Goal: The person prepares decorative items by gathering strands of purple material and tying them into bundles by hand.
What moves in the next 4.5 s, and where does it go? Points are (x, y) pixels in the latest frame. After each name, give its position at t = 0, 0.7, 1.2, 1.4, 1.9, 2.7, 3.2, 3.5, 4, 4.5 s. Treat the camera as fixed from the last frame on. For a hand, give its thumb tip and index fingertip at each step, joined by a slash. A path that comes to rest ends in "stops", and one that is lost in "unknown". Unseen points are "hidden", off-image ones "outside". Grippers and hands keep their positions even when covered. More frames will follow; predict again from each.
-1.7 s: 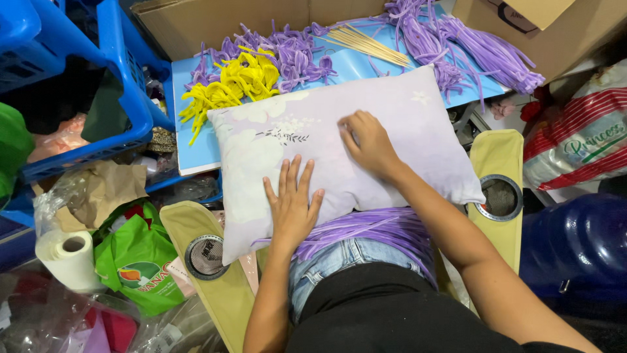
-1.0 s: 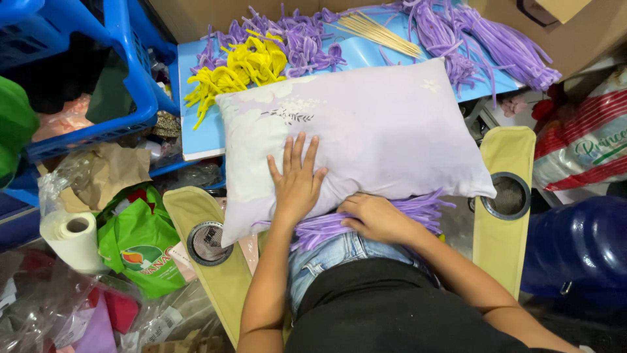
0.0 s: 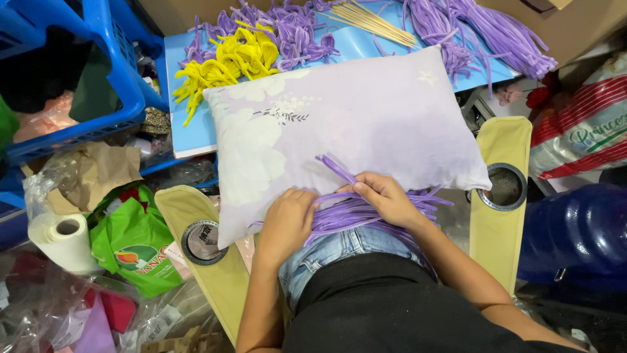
small bunch of purple pipe cleaners: (370, 193) (432, 160) (435, 166) (391, 173) (361, 163) (478, 128) (441, 117) (417, 140) (351, 186) (353, 206)
single purple pipe cleaner: hidden hidden hidden hidden hidden (243, 237) (321, 119) (341, 130) (332, 139) (332, 139)
left hand: (318, 205)/(321, 200) (378, 230)/(361, 201) (386, 212)/(380, 176) (350, 171)/(369, 156) (323, 156)/(345, 153) (183, 195)/(179, 201) (268, 105)/(273, 100) (276, 146)/(300, 150) (308, 164)/(339, 146) (327, 160)/(355, 167)
right hand: (352, 184)/(344, 190) (431, 157)/(422, 159) (428, 166)/(423, 162) (380, 175)/(375, 173) (358, 167)/(355, 164) (476, 129)/(466, 124) (441, 115)/(429, 125) (422, 148)/(406, 159) (357, 191)/(346, 206) (363, 167)/(359, 155)

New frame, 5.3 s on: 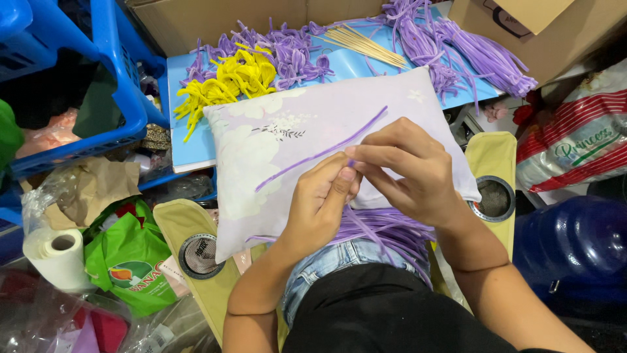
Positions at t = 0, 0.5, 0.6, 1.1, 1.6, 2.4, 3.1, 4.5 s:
small bunch of purple pipe cleaners: (355, 211) (335, 199) (329, 200) (278, 201) (248, 210) (248, 214) (354, 204) (380, 212)
left hand: (348, 162)/(358, 195) (299, 144)/(327, 151) (301, 148)/(329, 157) (180, 176)/(212, 172) (118, 201)/(131, 196) (95, 238)/(124, 232) (350, 195)/(358, 205) (368, 222)/(367, 230)
right hand: (355, 156)/(349, 159) (337, 163)/(326, 171) (320, 178)/(314, 181) (304, 211)/(310, 220) (344, 220)/(346, 232) (355, 208)/(360, 226) (358, 200)/(364, 215) (360, 215)/(373, 219)

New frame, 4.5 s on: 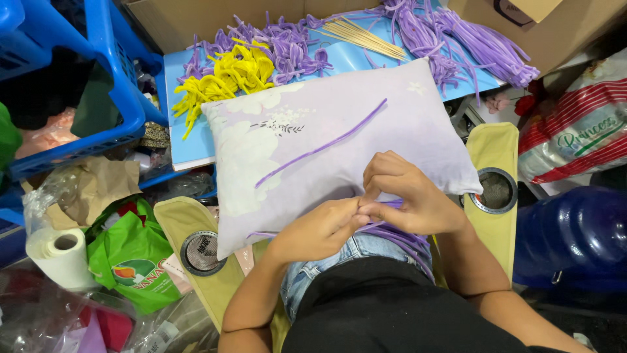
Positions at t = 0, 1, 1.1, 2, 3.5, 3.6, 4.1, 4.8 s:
small bunch of purple pipe cleaners: (377, 206) (295, 194) (284, 201) (290, 220) (334, 217) (335, 217) (330, 174) (343, 173)
left hand: (366, 217)/(365, 224) (221, 157)/(237, 178) (218, 166)/(231, 186) (242, 196)/(264, 214) (323, 143)/(325, 161) (328, 144)/(330, 161) (316, 142)/(340, 156) (340, 160)/(362, 171)
right hand: (357, 209)/(371, 213) (324, 212)/(320, 220) (321, 219)/(318, 226) (297, 218)/(308, 235) (343, 209)/(329, 207) (343, 208)/(333, 207) (337, 185)/(335, 185) (345, 184)/(345, 183)

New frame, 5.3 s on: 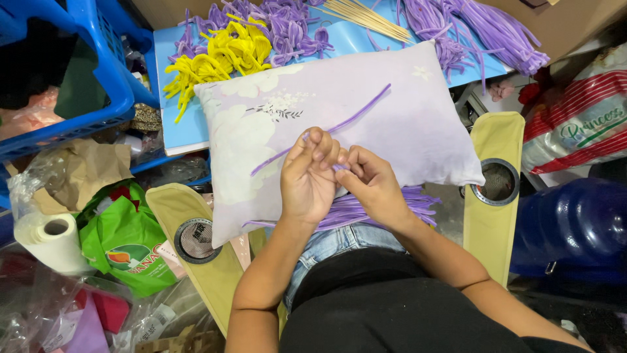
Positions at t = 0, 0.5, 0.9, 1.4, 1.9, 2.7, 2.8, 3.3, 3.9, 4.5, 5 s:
small bunch of purple pipe cleaners: (328, 159) (315, 172) (315, 185) (327, 166) (356, 139) (349, 162) (349, 165) (342, 195) (350, 191) (318, 180) (349, 207)
single purple pipe cleaner: (327, 132) (327, 132) (327, 132) (327, 132) (327, 132) (356, 169) (352, 170) (334, 196) (347, 180) (320, 164) (348, 191)
left hand: (309, 134)/(315, 140) (266, 142)/(285, 173) (267, 149)/(286, 187) (298, 148)/(308, 149) (324, 149)/(303, 121) (352, 174)/(354, 172) (346, 176)/(347, 171) (305, 200)/(324, 215) (308, 188)/(316, 189) (229, 168)/(246, 169) (234, 178)/(247, 171)
right hand: (339, 171)/(353, 176) (326, 179)/(328, 176) (330, 188)/(330, 188) (336, 172)/(338, 163) (375, 139)/(373, 144) (359, 161)/(363, 160) (357, 164)/(356, 161) (356, 193)/(342, 186) (359, 182)/(353, 182) (421, 159)/(415, 154) (473, 137)/(464, 135)

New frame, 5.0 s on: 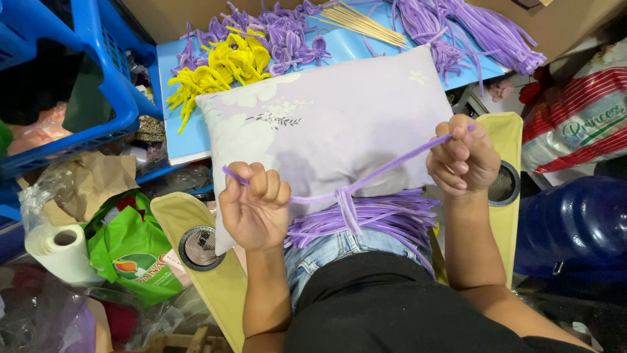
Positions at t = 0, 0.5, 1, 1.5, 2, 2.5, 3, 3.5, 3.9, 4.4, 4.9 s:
small bunch of purple pipe cleaners: (347, 208) (351, 219) (351, 220) (351, 218) (328, 198) (340, 200) (327, 213) (326, 238) (320, 238) (310, 233) (317, 225)
single purple pipe cleaner: (345, 192) (352, 206) (351, 202) (342, 197) (315, 177) (317, 186) (287, 201) (278, 224) (266, 227) (250, 222) (260, 203)
left hand: (235, 182)/(247, 176) (300, 180)/(332, 178) (338, 179)/(361, 153) (312, 166)/(346, 157) (229, 168)/(258, 158) (235, 169)/(264, 168) (213, 180)/(243, 183) (198, 204)/(222, 203) (186, 210)/(211, 209) (175, 205)/(201, 201) (180, 181)/(200, 166)
right hand: (467, 136)/(458, 135) (410, 165)/(391, 173) (343, 184)/(342, 179) (339, 179)/(338, 174) (313, 189)/(311, 193) (331, 206)/(340, 209) (320, 217)/(334, 224) (332, 243)/(342, 254) (334, 244)/(346, 256) (323, 238)/(333, 247) (328, 229)/(332, 240)

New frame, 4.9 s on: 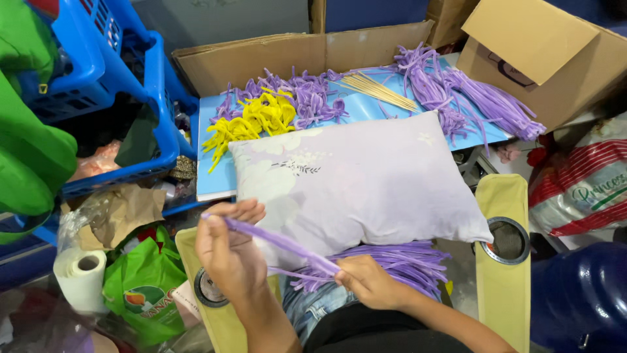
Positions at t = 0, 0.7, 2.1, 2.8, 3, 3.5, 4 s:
small bunch of purple pipe cleaners: (328, 267) (365, 226) (360, 240) (355, 228) (346, 250) (340, 237) (292, 220)
single purple pipe cleaner: (279, 240) (365, 170) (382, 256) (365, 225) (365, 246) (349, 221) (284, 192)
left hand: (214, 215)/(232, 203) (366, 205)/(380, 208) (356, 243)/(356, 240) (347, 238)/(351, 231) (352, 254)/(354, 265) (327, 248)/(332, 246) (288, 206)/(301, 199)
right hand: (339, 272)/(342, 284) (364, 231)/(359, 254) (369, 238)/(376, 251) (366, 223)/(372, 240) (365, 243)/(355, 234) (347, 237)/(357, 245) (382, 256)/(365, 256)

